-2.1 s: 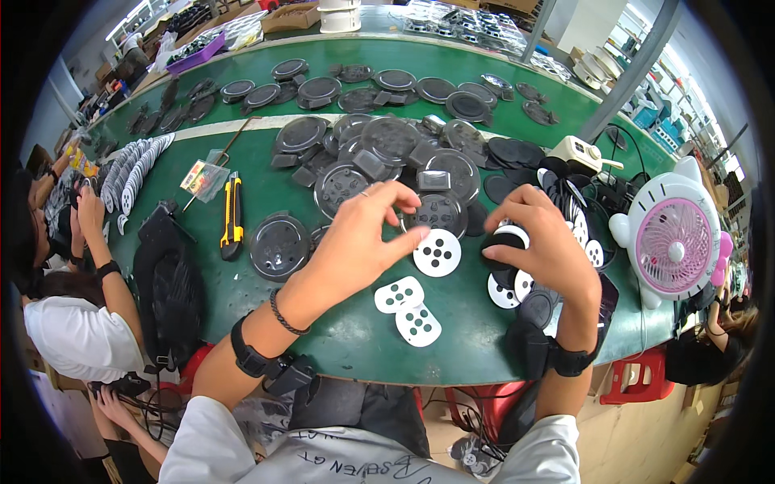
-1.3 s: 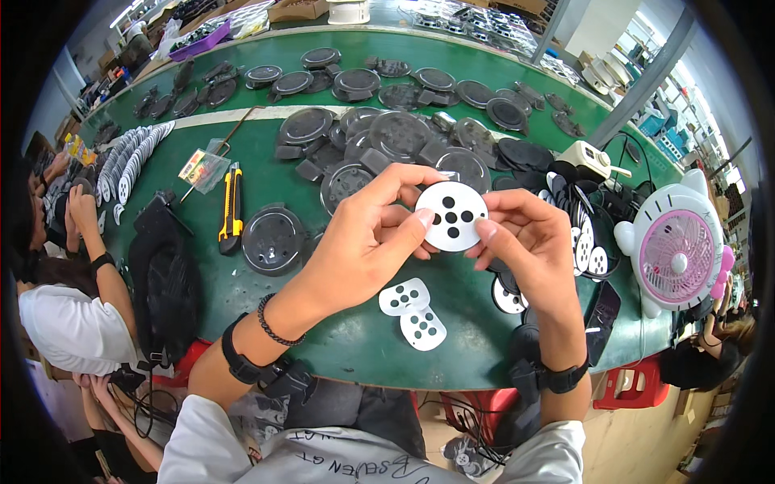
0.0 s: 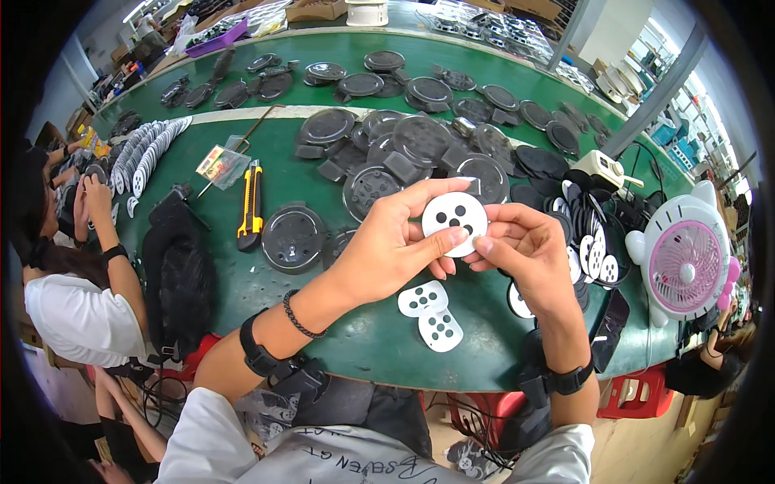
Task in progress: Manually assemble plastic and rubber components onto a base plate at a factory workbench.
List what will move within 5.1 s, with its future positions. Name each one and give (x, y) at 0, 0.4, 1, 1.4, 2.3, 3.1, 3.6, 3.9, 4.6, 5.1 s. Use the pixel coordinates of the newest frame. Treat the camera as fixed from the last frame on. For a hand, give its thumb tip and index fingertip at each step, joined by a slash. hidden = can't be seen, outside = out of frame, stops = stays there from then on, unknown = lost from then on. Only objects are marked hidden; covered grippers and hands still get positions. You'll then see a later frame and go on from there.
round black adhesive rubber pad: (455, 224) (454, 218) (452, 223) (457, 222) (556, 182) (568, 199) (498, 256) (476, 255) (496, 232) (489, 229)
translucent gray plastic base plate: (468, 223) (468, 223) (468, 223) (468, 223) (468, 223) (478, 195) (459, 195) (479, 195) (497, 213) (492, 213)
white perforated backing paper: (455, 224) (454, 218) (451, 223) (456, 224) (444, 290) stops
left hand: (464, 233)/(466, 188) (463, 227)/(462, 181) (460, 233)/(463, 188) (470, 260)/(456, 212) (448, 224)/(433, 185) (436, 239)/(454, 209) (429, 209)/(429, 162) (430, 210)/(431, 187) (435, 223)/(443, 211) (444, 239)/(443, 217)
right hand: (481, 241)/(473, 213) (487, 239)/(477, 207) (482, 239)/(475, 212) (481, 239)/(506, 208) (558, 201)/(562, 184) (551, 216)/(576, 175) (522, 261)/(535, 242) (499, 280)/(504, 273) (502, 265)/(515, 259) (503, 259)/(514, 249)

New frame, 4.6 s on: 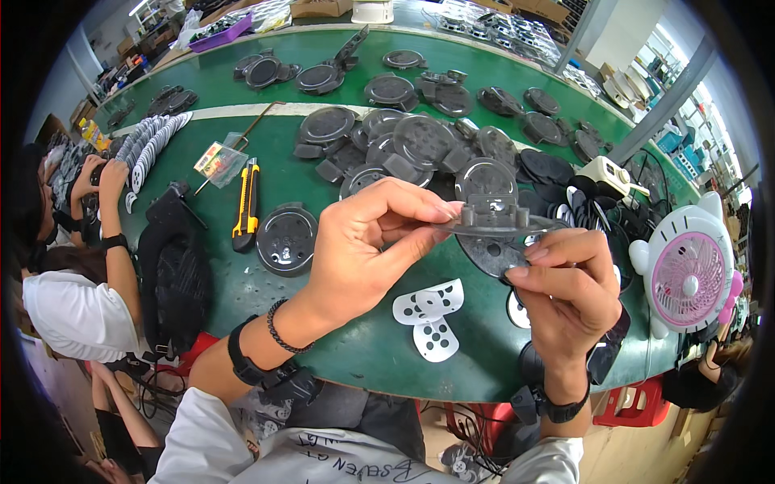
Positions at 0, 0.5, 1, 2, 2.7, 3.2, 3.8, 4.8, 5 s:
round black adhesive rubber pad: (496, 250) (489, 248) (496, 243) (454, 42) (363, 62) stops
round black adhesive rubber pad: (517, 267) (517, 267) (517, 267) (518, 268) (478, 250) (453, 243) (451, 237) (445, 241) (455, 231)
translucent gray plastic base plate: (499, 226) (494, 226) (494, 226) (453, 43) (363, 63) stops
white perforated backing paper: hidden hidden hidden hidden (476, 248) (453, 242) (451, 236) (447, 241) (456, 231)
left hand: (433, 230)/(442, 218) (442, 247)/(442, 225) (452, 247)/(447, 226) (429, 67)/(413, 70) (469, 259)/(473, 212) (460, 262)/(464, 207) (459, 246)/(455, 195) (457, 254)/(454, 206) (458, 266)/(449, 222)
right hand: (503, 276)/(516, 271) (504, 270)/(516, 261) (523, 243)/(561, 218) (524, 256)/(533, 223) (504, 272)/(503, 246) (474, 268)/(483, 232) (484, 262)/(477, 230) (474, 265)/(479, 227) (480, 258)/(503, 221)

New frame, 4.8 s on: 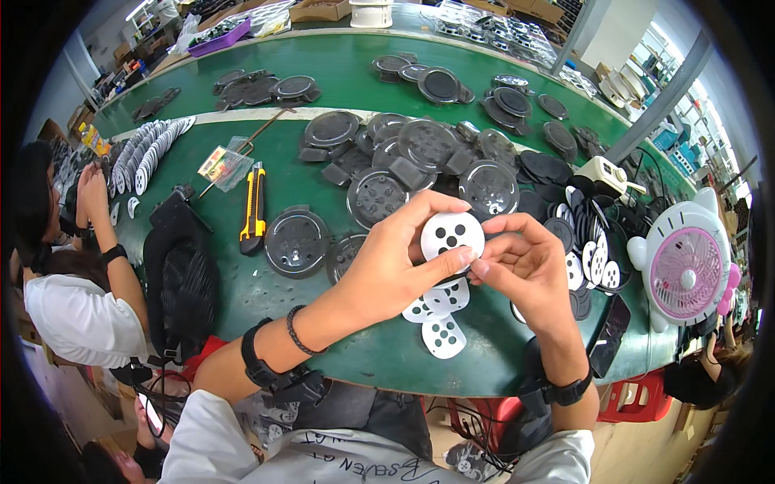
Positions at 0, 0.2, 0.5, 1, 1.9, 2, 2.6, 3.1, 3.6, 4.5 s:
round black adhesive rubber pad: (453, 241) (461, 231) (468, 245) (477, 252) (460, 231) (459, 232) (505, 224) (505, 215) (538, 211) (504, 250)
translucent gray plastic base plate: (346, 258) (346, 258) (346, 258) (346, 258) (346, 258) (346, 258) (346, 258) (346, 258) (365, 265) (462, 190)
white perforated backing paper: (453, 241) (463, 231) (470, 246) (477, 255) (462, 233) (461, 234) (489, 215) (408, 221) (413, 275) (413, 275)
left hand: (464, 253)/(460, 207) (464, 264)/(456, 223) (463, 267)/(459, 252) (464, 277)/(464, 260) (458, 271)/(457, 259) (456, 271)/(456, 259) (394, 194)/(393, 195) (413, 231)/(417, 209) (388, 284)/(373, 219) (432, 187)/(425, 155)
right hand: (480, 263)/(484, 227) (485, 257)/(506, 220) (482, 265)/(503, 235) (481, 265)/(508, 243) (482, 260)/(499, 251) (480, 261)/(498, 252) (532, 234)/(522, 215) (531, 236)/(537, 219) (540, 218)/(547, 188) (512, 266)/(514, 263)

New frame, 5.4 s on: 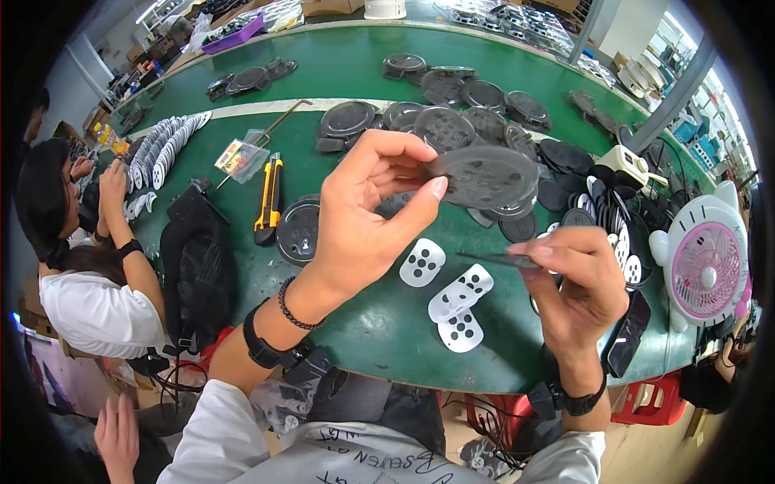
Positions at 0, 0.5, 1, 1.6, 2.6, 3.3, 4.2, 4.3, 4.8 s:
round black adhesive rubber pad: (499, 260) (521, 240) (528, 246) (529, 263) (530, 216) (534, 220) (518, 58) stops
translucent gray plastic base plate: (482, 177) (511, 181) (523, 224) (528, 233) (524, 199) (532, 214) (518, 59) stops
left hand: (440, 183)/(430, 150) (459, 223)/(435, 196) (452, 233)/(439, 223) (463, 245)/(434, 227) (477, 245)/(464, 212) (482, 256)/(469, 229) (415, 118)/(403, 108) (394, 149)/(381, 125) (387, 182)/(368, 165)
right hand: (523, 267)/(538, 253) (537, 256)/(553, 250) (527, 273)/(544, 270) (524, 291)/(545, 296) (539, 244)/(562, 229) (545, 229)/(567, 213) (537, 209)/(543, 197) (515, 237)/(523, 215) (553, 263)/(559, 228)

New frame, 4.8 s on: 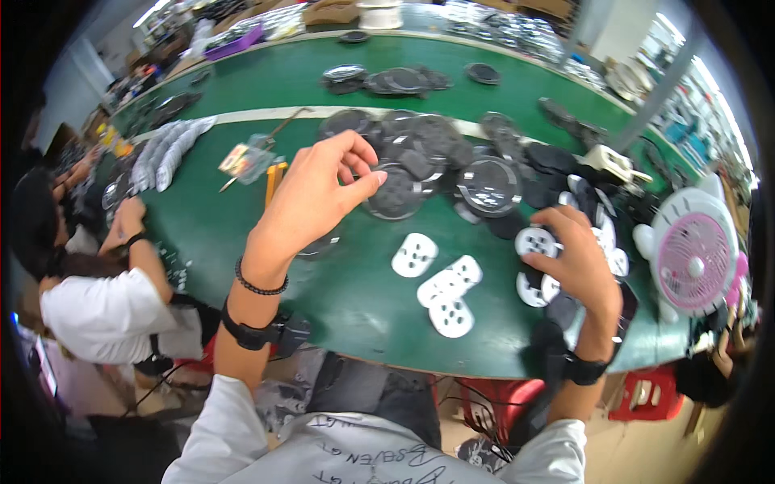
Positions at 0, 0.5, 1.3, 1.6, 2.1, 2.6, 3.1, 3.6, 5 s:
round black adhesive rubber pad: (535, 244) (537, 244) (478, 223) (522, 192) (547, 190) (553, 187) (475, 217) (458, 234) (503, 202)
translucent gray plastic base plate: (317, 240) (357, 237) (407, 217) stops
translucent gray plastic base plate: (344, 75) (344, 75) (344, 75) (344, 75) (430, 78) (406, 84) (355, 130) stops
white perforated backing paper: (535, 244) (537, 245) (480, 219) (525, 188) (552, 184) (558, 182) (480, 214) (458, 231) (412, 203)
left hand: (381, 182)/(365, 167) (367, 271)/(348, 199) (463, 225)/(461, 187) (462, 89)/(451, 85) (434, 106)/(423, 66) (401, 109)/(415, 74) (480, 223)/(483, 176) (464, 232)/(476, 204) (403, 203)/(404, 204)
right hand: (537, 255)/(542, 223) (534, 263)/(548, 229) (481, 255)/(485, 231) (531, 202)/(530, 200) (558, 195)/(554, 193) (564, 192)/(558, 187) (502, 226)/(496, 197) (492, 248)/(475, 221) (526, 224)/(520, 205)

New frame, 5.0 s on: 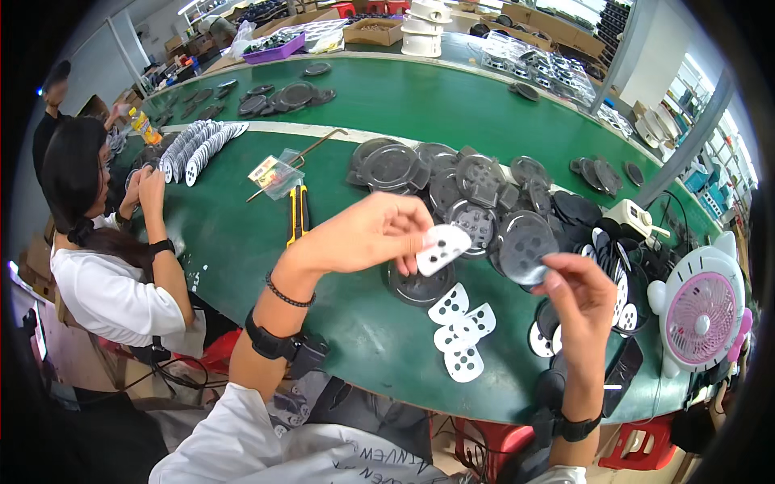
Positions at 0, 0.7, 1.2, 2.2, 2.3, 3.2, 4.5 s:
round black adhesive rubber pad: (528, 254) (538, 268) (505, 312) (518, 291) (520, 291) (524, 292) (517, 277)
translucent gray plastic base plate: (420, 278) (444, 218) (468, 205) (526, 260) (527, 262) (530, 272) (522, 264)
white perforated backing paper: (442, 248) (458, 302) stops
left hand: (431, 244)/(431, 245) (430, 228)/(429, 167) (456, 233)/(447, 189) (472, 266)/(478, 245) (475, 267)/(485, 249) (477, 277)/(488, 259) (486, 285)/(482, 265)
right hand: (547, 278)/(543, 258) (540, 282)/(550, 249) (526, 318)/(524, 311) (534, 302)/(544, 298) (534, 303)/(546, 299) (531, 306)/(545, 303) (543, 285)/(575, 270)

